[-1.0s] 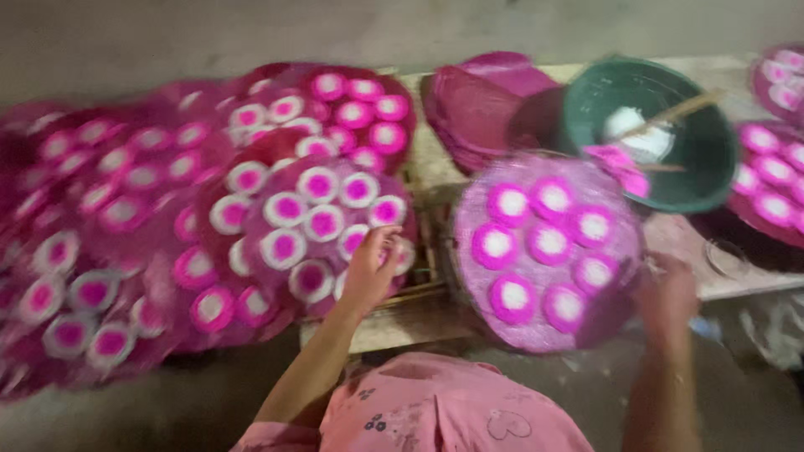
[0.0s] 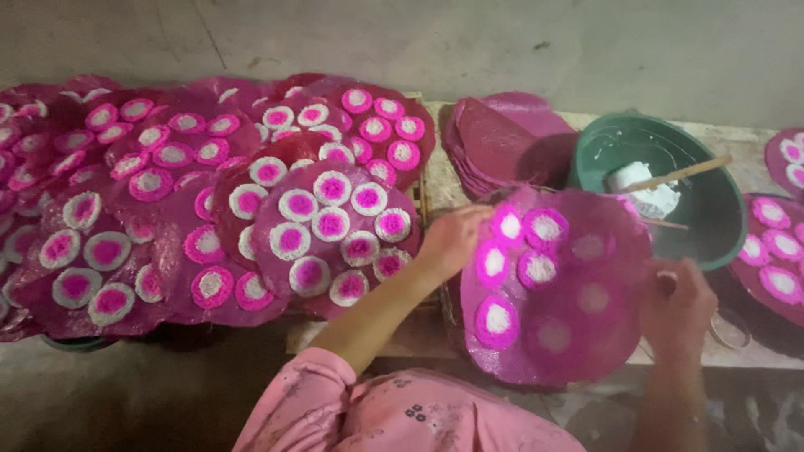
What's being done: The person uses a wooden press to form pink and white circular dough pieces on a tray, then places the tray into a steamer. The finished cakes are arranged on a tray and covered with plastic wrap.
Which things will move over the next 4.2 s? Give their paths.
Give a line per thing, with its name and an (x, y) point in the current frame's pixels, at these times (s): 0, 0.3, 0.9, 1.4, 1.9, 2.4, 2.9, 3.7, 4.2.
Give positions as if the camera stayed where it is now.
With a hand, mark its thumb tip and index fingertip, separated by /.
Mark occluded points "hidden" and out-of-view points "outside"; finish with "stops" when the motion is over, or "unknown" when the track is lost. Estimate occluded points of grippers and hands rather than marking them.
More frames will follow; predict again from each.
pink mesh sheet with pink-rimmed, white-centered cakes: (557, 284) (470, 179) (381, 154) stops
round woven bamboo tray: hidden (536, 294) (534, 290) (616, 199) (654, 154) stops
small green cup mold: hidden hidden hidden (464, 313) (465, 313) (451, 301) (555, 318) (667, 297) (663, 299)
small green cup mold: hidden hidden hidden hidden (566, 216) (602, 241) (593, 326) (667, 297) (663, 299)
left hand: (473, 225)/(490, 211) (375, 127)/(397, 105) (421, 261)/(421, 245) (456, 218)/(461, 195) (466, 346)/(469, 286) (452, 324)/(451, 271) (542, 340)/(561, 282) (451, 256)/(453, 237) (459, 241)/(454, 235)
right hand: (652, 267)/(653, 268) (563, 143)/(571, 129) (621, 307)/(623, 307) (729, 250)/(729, 249) (653, 190)/(664, 183) (584, 249)/(618, 214) (584, 337)/(609, 301) (652, 287)/(696, 262) (628, 307)/(634, 306)

